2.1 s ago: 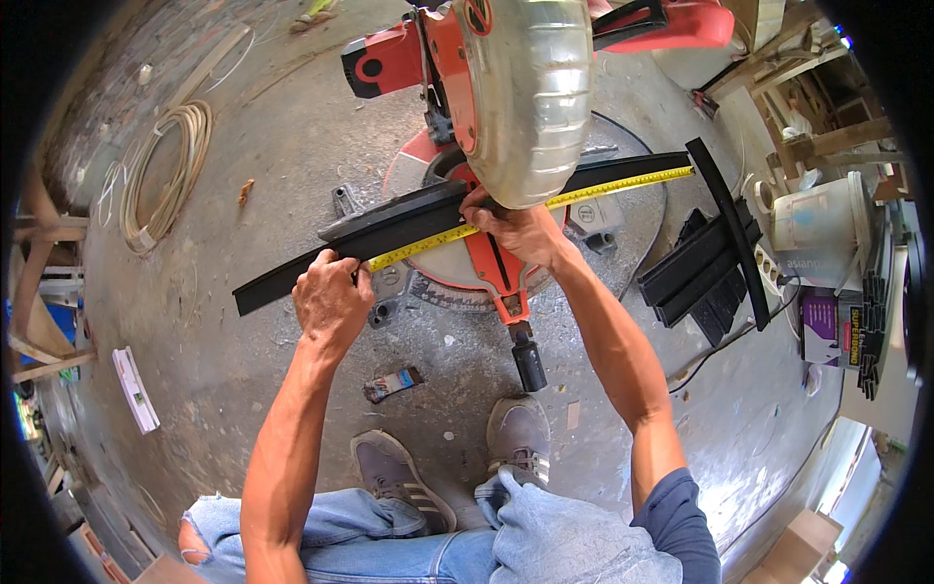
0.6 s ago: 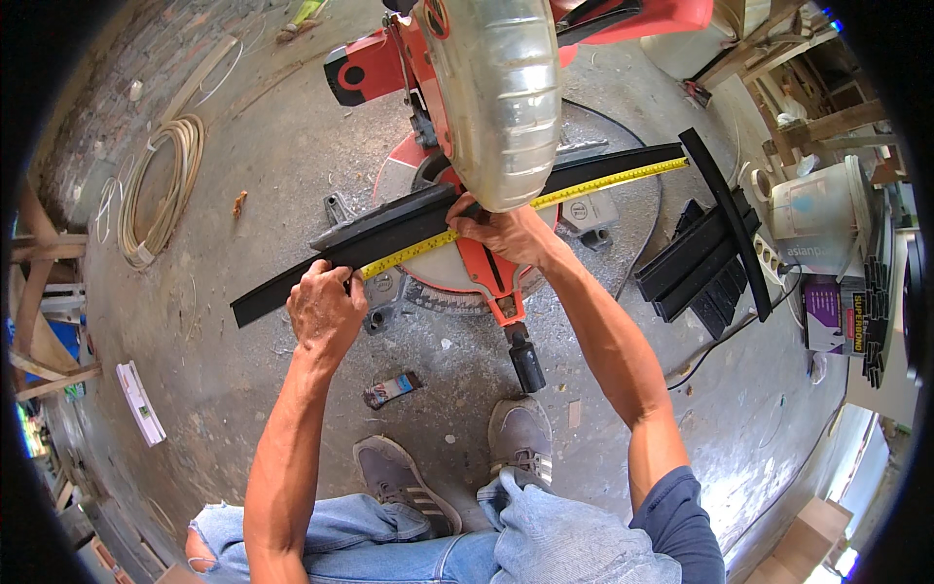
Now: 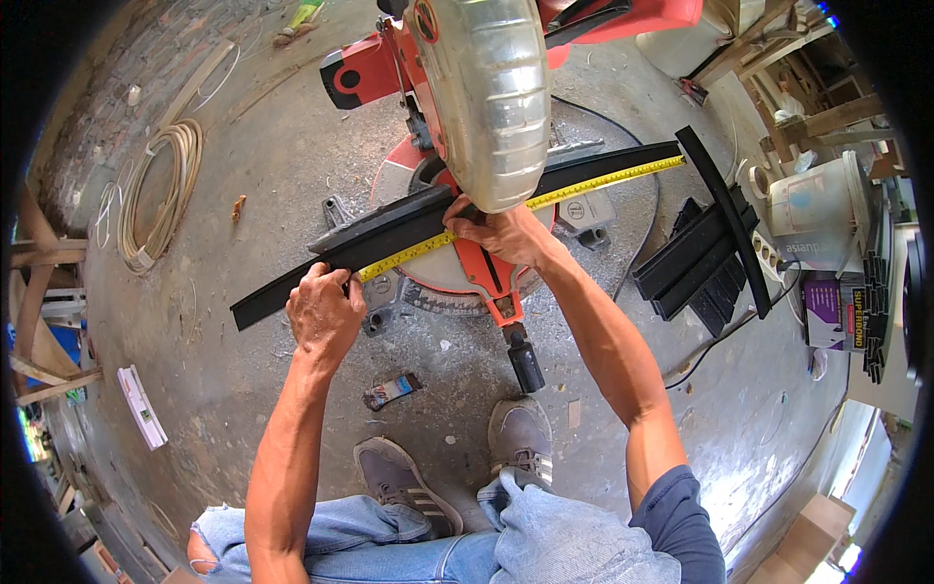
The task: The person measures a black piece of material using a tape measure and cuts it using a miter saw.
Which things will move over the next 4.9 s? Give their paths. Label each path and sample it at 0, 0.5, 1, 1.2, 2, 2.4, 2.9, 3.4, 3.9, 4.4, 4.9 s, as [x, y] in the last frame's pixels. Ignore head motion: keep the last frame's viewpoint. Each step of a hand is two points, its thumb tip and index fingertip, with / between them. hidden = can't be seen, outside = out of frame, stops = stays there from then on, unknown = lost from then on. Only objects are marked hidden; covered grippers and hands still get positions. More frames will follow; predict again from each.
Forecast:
long black aluminum profile: [428, 215] [426, 215] [471, 215] [471, 215] [471, 215] [513, 196] [517, 197] [525, 194] [543, 193] [550, 192] [641, 176]
tape measure with yellow blade: [346, 282] [346, 283] [343, 294] [370, 319] [419, 375] [413, 384] stops
dark marker pen: [473, 216] [471, 215] [564, 210] [640, 280] [443, 408] [460, 403] stops
red miter saw: [460, 127] [460, 127] [460, 127] [460, 127] [460, 127] [460, 127] [460, 127] [460, 127] [460, 127] [467, 72] [480, 172]
left hand: [355, 282]/[347, 275] [354, 282]/[345, 275] [359, 285]/[355, 282] [386, 309]/[385, 306] [433, 389]/[425, 355] [321, 303]/[292, 261] [330, 287]/[310, 253] [337, 283]/[317, 258] [345, 279]/[304, 239] [418, 247]/[413, 221] [403, 259]/[397, 232]
right hand: [453, 225]/[453, 216] [450, 224]/[448, 209] [526, 212]/[515, 209] [623, 270]/[608, 263] [446, 435]/[464, 427] [570, 214]/[592, 210] [590, 174]/[613, 181] [595, 172]/[601, 178] [657, 159]/[677, 162] outside [614, 244]/[642, 158]

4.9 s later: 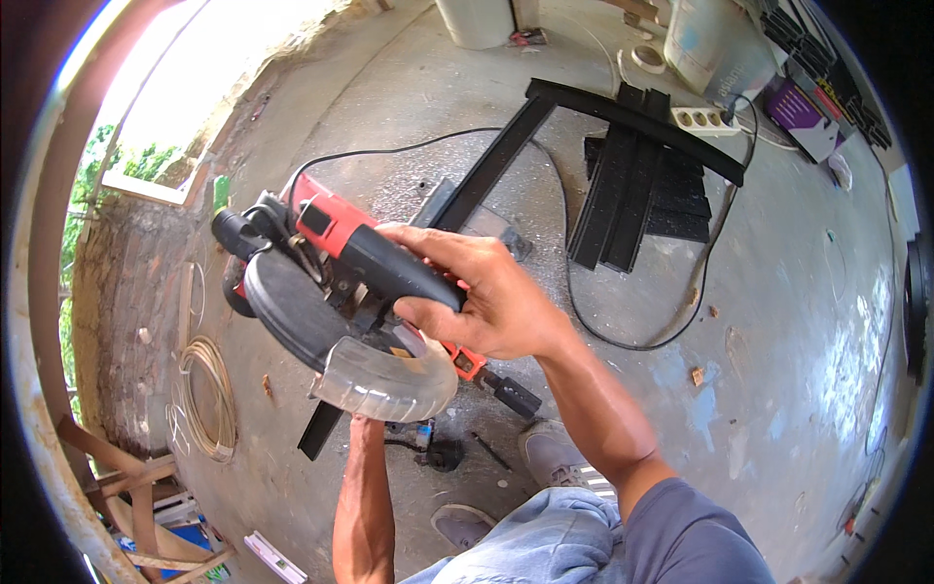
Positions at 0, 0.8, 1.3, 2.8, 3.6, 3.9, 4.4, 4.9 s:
long black aluminum profile: [479, 184] [485, 178] [484, 179] [485, 178] [484, 179] [484, 177] [492, 166] [493, 161]
right hand: [404, 309]/[381, 226] [418, 328]/[396, 243] [415, 328]/[393, 240] [416, 327]/[397, 244] [421, 327]/[400, 246] [424, 325]/[399, 242] [402, 292]/[410, 249] [342, 261]/[385, 254]

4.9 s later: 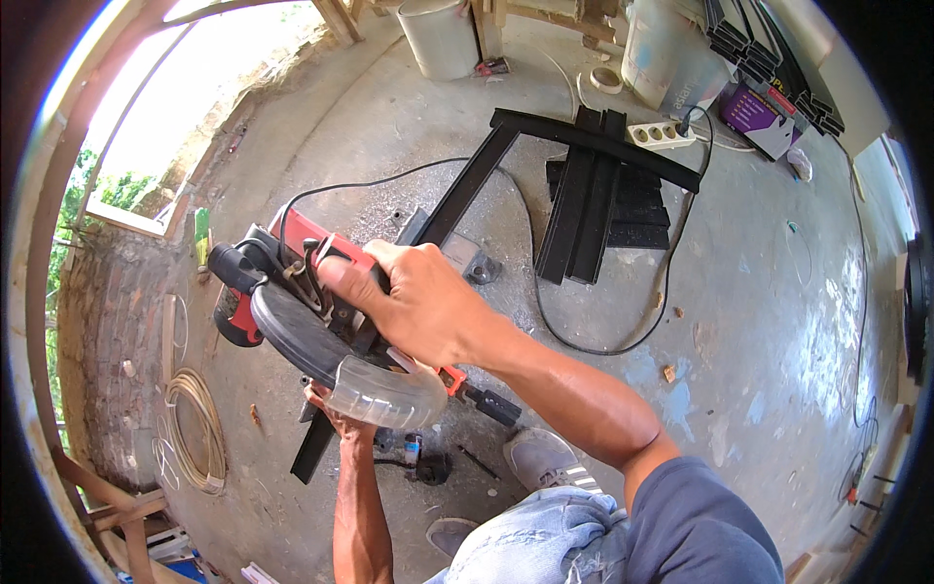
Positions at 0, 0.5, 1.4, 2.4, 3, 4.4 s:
red miter saw: [339, 324] [324, 325] [308, 320] stops
right hand: [337, 285]/[372, 279] [330, 244]/[362, 288] [307, 217]/[360, 279] [311, 216]/[361, 277] stops

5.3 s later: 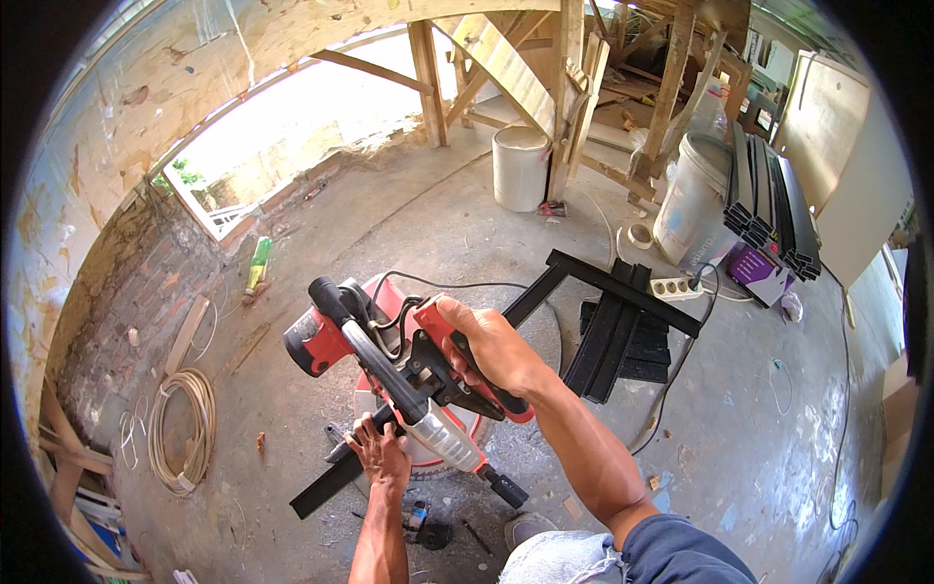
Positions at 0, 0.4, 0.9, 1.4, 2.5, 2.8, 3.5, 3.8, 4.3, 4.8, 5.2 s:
right hand: [446, 300]/[456, 354] [447, 295]/[454, 358] [447, 300]/[457, 355] [448, 301]/[457, 356] [447, 302]/[455, 355] [447, 302]/[457, 357] [448, 302]/[458, 357] [448, 302]/[457, 358] [449, 305]/[458, 360] [455, 313]/[460, 366] [463, 324]/[464, 372]

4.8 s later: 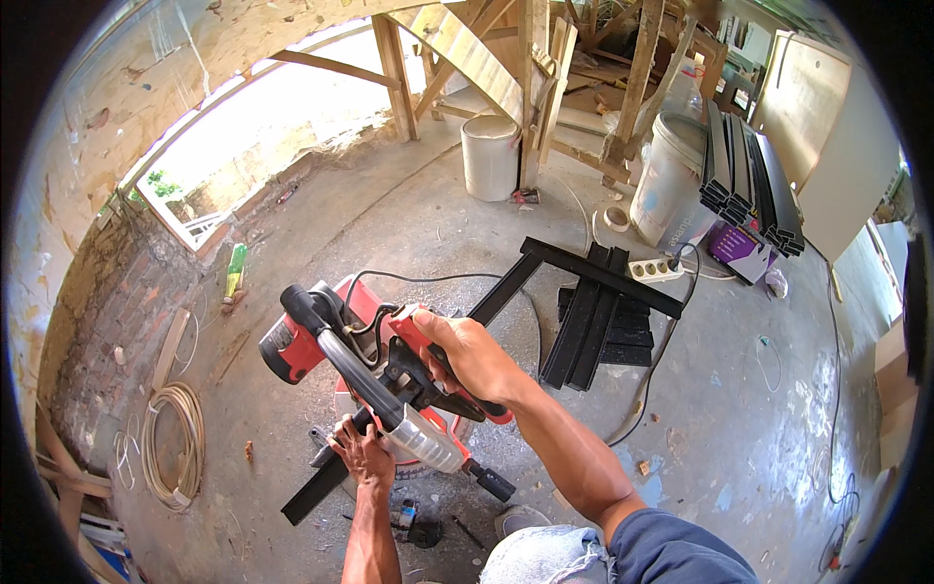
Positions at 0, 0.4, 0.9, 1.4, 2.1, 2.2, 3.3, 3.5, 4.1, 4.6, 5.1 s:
long black aluminum profile: [493, 301] [489, 304] [485, 307] [489, 307] [487, 307] [486, 308] [495, 310] [495, 310] [495, 310] [495, 310] [466, 334]
short black aluminum profile: hidden hidden hidden hidden hidden hidden [323, 484] [320, 484] [334, 465] [339, 463] [359, 499]
red miter saw: [382, 372] [383, 374] [388, 379] [386, 377] [389, 381] [389, 381] [393, 387] [391, 378] [344, 330] [343, 343] [343, 343]
left hand: [384, 442]/[373, 429] [381, 442]/[373, 429] [384, 442]/[375, 430] [382, 443]/[374, 431] [384, 443]/[375, 431] [384, 443]/[374, 431] [383, 443]/[372, 428] [379, 444]/[372, 424] [368, 463]/[358, 444] [319, 503]/[300, 474] [322, 541]/[314, 514]
right hand: [422, 310]/[432, 363] [431, 321]/[438, 369] [444, 336]/[444, 375] [435, 329]/[440, 373] [450, 343]/[451, 382] [451, 345]/[452, 382] [468, 366]/[465, 394] [450, 339]/[451, 377] [315, 219]/[330, 247] [429, 216]/[416, 220] [483, 323]/[485, 334]

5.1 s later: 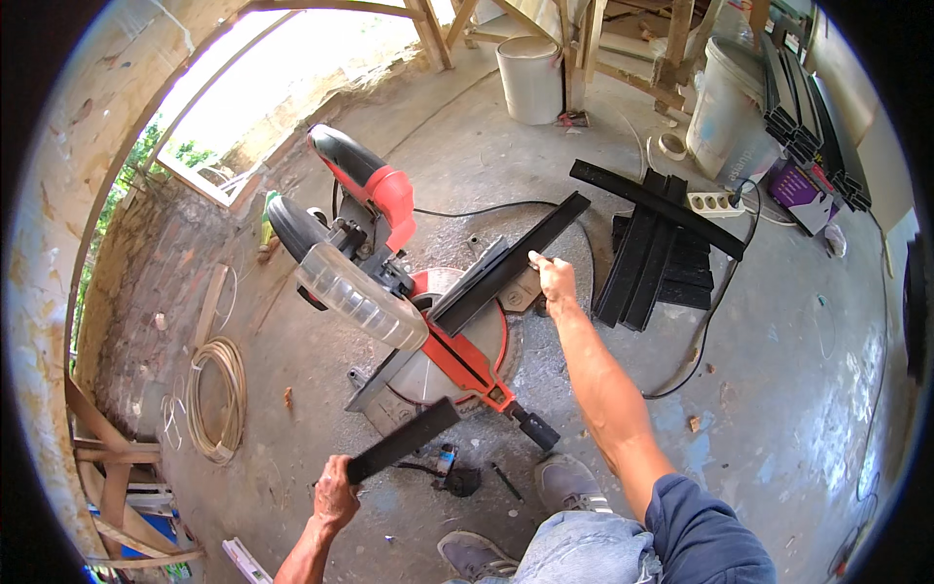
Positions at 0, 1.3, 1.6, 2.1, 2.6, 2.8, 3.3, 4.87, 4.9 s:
long black aluminum profile: [511, 266] [537, 205] [601, 242] [526, 292] [295, 465] [239, 520] [207, 549] [244, 495] [239, 495]
short black aluminum profile: [397, 444] [362, 496] [338, 500] [343, 449] [290, 453] stops
tape measure with yellow blade: [461, 480] [461, 480] [461, 480] [461, 480] [461, 480] [461, 480] [455, 489] [455, 499] [455, 500]
left hand: [358, 488]/[351, 461] [323, 524]/[324, 503] [309, 499]/[312, 484] [318, 436]/[321, 422] [305, 497]/[287, 443] [238, 513]/[232, 490] [206, 526]/[208, 522] [187, 493]/[230, 462] [188, 491]/[234, 461]
right hand: [530, 253]/[532, 266] [532, 320]/[520, 288] [578, 317]/[563, 296] [516, 394]/[503, 372] [365, 487]/[350, 473] [374, 538]/[351, 514] [469, 495]/[446, 472] [461, 500]/[442, 483] [457, 499]/[438, 481]

